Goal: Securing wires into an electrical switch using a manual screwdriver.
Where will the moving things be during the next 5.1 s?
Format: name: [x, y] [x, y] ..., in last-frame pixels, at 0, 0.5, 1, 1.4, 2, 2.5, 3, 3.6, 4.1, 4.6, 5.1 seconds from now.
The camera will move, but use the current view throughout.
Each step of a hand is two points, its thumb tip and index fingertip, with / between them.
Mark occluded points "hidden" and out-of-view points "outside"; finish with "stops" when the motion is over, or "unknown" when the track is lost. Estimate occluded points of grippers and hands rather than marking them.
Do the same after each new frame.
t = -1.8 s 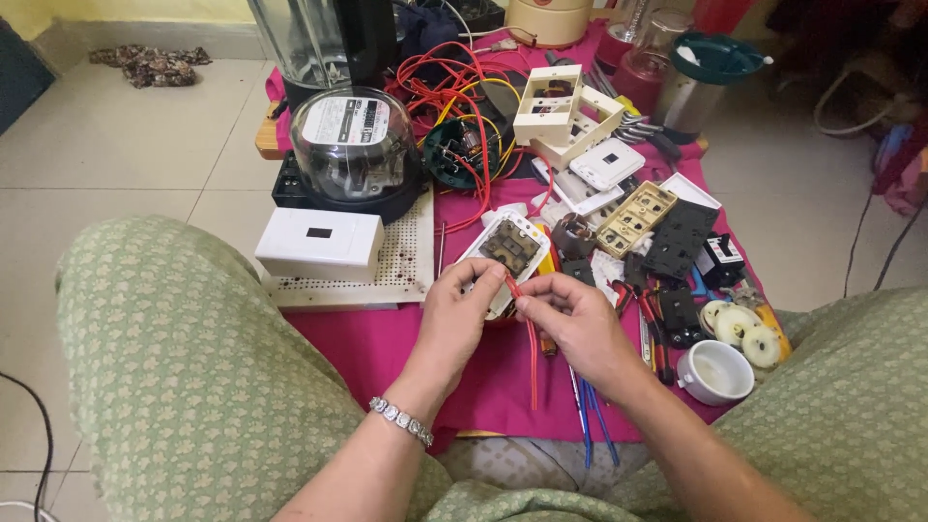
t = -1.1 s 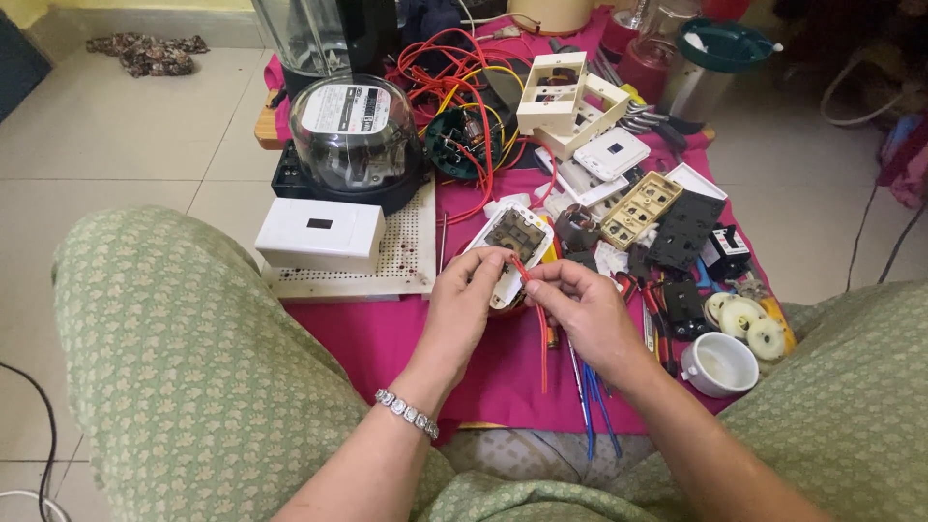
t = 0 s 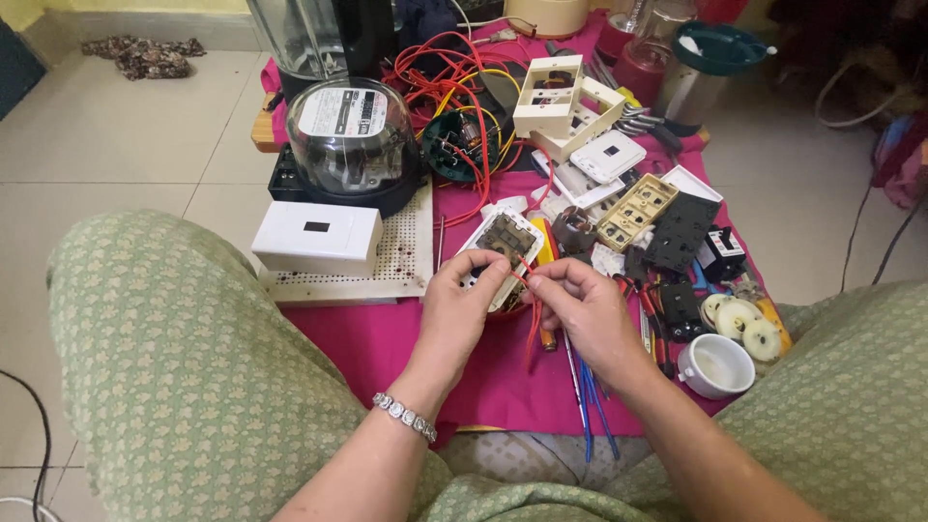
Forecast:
pair of short red wires: [536, 312] [531, 310] [528, 311] [531, 311] [517, 282] [525, 306] [522, 290] [530, 305] [536, 304] [540, 306] [545, 310]
right hand: [532, 281]/[530, 275] [527, 286]/[527, 279] [522, 292]/[524, 283] [524, 289]/[526, 284] [517, 298]/[519, 287] [514, 300]/[518, 290] [516, 300]/[517, 290] [521, 296]/[522, 287] [526, 286]/[526, 280] stops

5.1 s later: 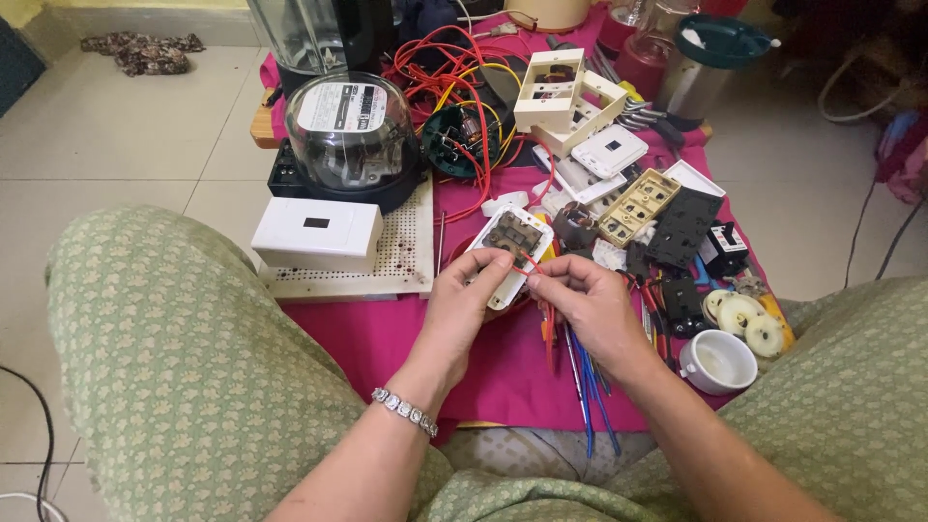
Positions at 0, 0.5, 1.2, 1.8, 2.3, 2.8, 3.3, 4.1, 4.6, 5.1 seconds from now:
white electrical switch plate: [508, 251] [501, 247] [497, 250] [510, 249] [495, 246] [498, 247] [497, 249] [498, 249] [478, 241] [496, 241]
pair of short red wires: [547, 306] [547, 303] [544, 302] [547, 304] [547, 306] [546, 306] [536, 297] [536, 291] [515, 259] [556, 261]
left hand: [508, 259]/[510, 257] [501, 252]/[500, 252] [507, 260]/[508, 259] [510, 258]/[513, 260] [511, 263]/[507, 253] [507, 260]/[507, 258] [506, 255]/[507, 258] [509, 261]/[511, 260] [473, 229]/[474, 237] [500, 245]/[498, 248]
right hand: [532, 281]/[531, 275] [530, 286]/[530, 278] [530, 290]/[528, 281] [530, 289]/[529, 281] [527, 286]/[522, 279] [525, 289]/[523, 281] [520, 296]/[519, 288] [522, 292]/[522, 278] [507, 290]/[496, 297] [537, 263]/[532, 252]

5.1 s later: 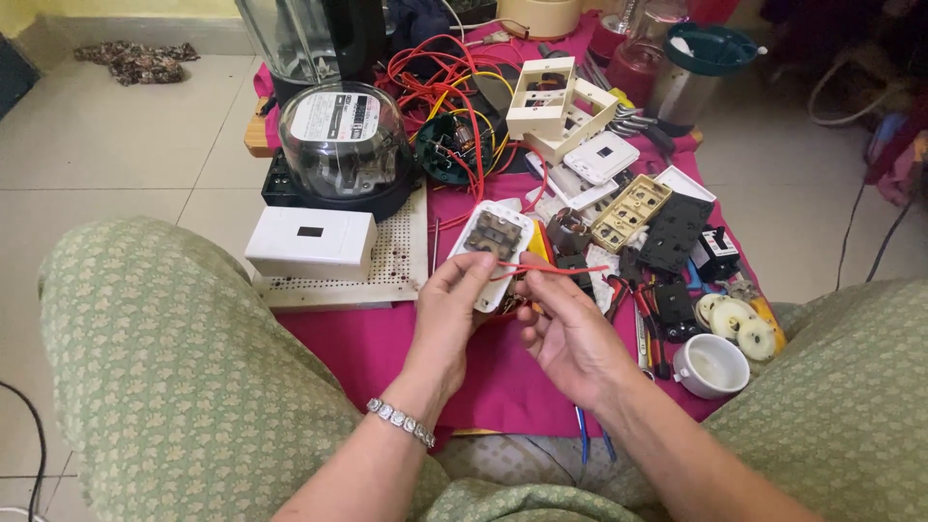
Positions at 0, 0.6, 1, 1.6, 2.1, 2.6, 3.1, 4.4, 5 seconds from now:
white electrical switch plate: [489, 251] [506, 267] [514, 267] [513, 264] [512, 267] [514, 265] [498, 263] stops
pair of short red wires: [548, 270] [606, 253] [604, 253] [604, 257] [598, 267] [564, 287] [576, 259] [573, 251] [569, 273]
left hand: [492, 255]/[491, 257] [510, 284]/[462, 218] [522, 299]/[488, 246] [523, 302]/[488, 245] [527, 305]/[487, 244] [529, 304]/[501, 255] [523, 288]/[498, 257] [518, 308]/[476, 258] [525, 312]/[498, 259]
right hand: [529, 272]/[525, 261] [562, 256]/[558, 248] [548, 265]/[551, 252] [542, 269]/[544, 257] [532, 280]/[535, 267] [528, 283]/[531, 274] [532, 281]/[535, 263] [530, 275]/[536, 277] [521, 281]/[534, 281]

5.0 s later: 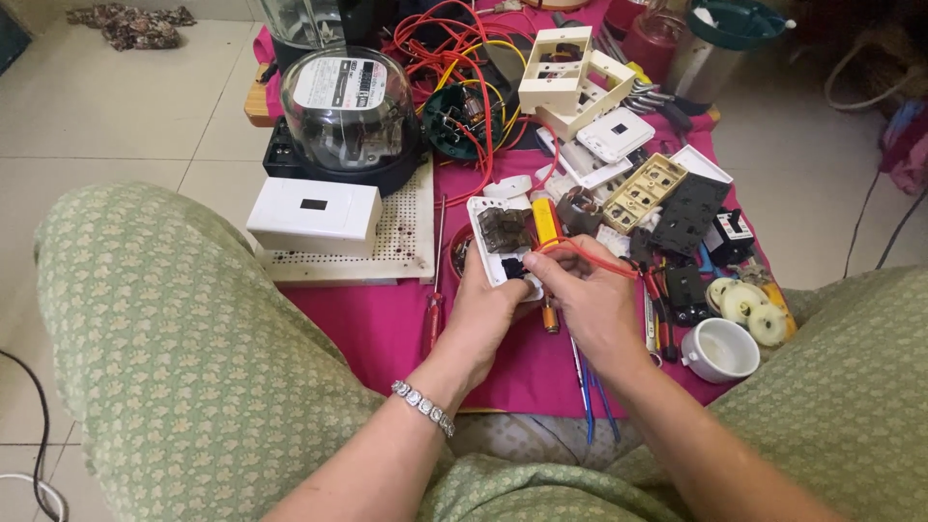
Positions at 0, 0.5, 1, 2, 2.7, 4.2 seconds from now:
white electrical switch plate: [506, 248] [505, 250] [503, 252] [505, 248] [502, 239] [487, 228]
pair of short red wires: [577, 252] [595, 247] [581, 258] [544, 236] [465, 198] [414, 206]
orange screwdriver: [548, 304] [548, 304] [548, 304] [548, 304] [548, 304] [569, 307]
left hand: [532, 291]/[505, 237] [532, 285]/[510, 244] [516, 261]/[504, 238] [546, 262]/[484, 211] [510, 227]/[496, 219] [471, 220]/[451, 217]
right hand: [527, 259]/[541, 260] [539, 250]/[543, 239] [535, 257]/[531, 248] [519, 250]/[523, 244] [537, 249]/[532, 242] [569, 326]/[576, 327]

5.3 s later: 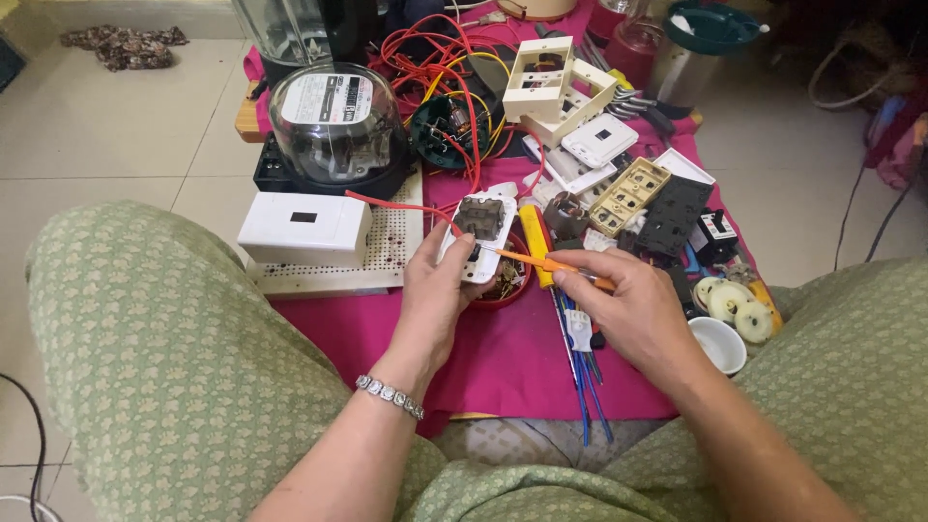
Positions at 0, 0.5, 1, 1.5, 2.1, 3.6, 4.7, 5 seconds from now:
pair of short red wires: [412, 207] [421, 204] [412, 202] [410, 201] [415, 199] [431, 201] [445, 213] [444, 213]
left hand: [467, 235]/[439, 224] [473, 237]/[441, 218] [468, 237]/[441, 219] [462, 238]/[443, 224] [480, 253]/[442, 217] [489, 262]/[446, 204] [494, 268]/[456, 208] [495, 268]/[459, 208]
right hand: [558, 279]/[552, 258] [564, 280]/[553, 271] [564, 289]/[566, 265] [566, 286]/[564, 259] [566, 288]/[564, 262] [567, 285]/[566, 286] [582, 274]/[571, 293] [581, 273]/[575, 300]

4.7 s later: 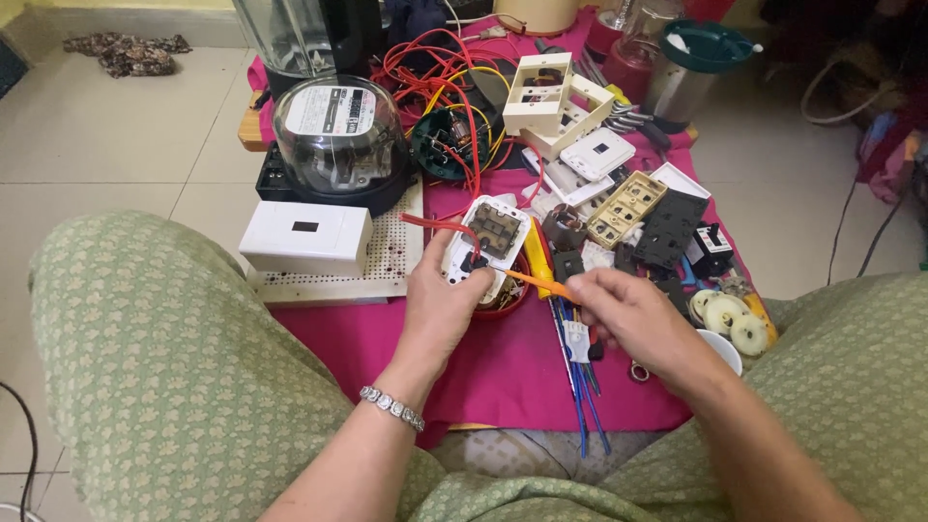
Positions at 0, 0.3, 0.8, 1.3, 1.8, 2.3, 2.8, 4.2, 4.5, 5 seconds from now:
pair of short red wires: [447, 226] [446, 226] [447, 229] [451, 231] [454, 232] [457, 233] [442, 226] [419, 219] [424, 224] [426, 230]
right hand: [580, 286]/[570, 305] [579, 286]/[574, 312] [574, 290]/[569, 318] [575, 289]/[569, 317] [560, 303]/[560, 300] [561, 305]/[552, 299] [566, 302]/[555, 290] [564, 288]/[552, 285] [566, 290]/[555, 293] [564, 290]/[554, 310]

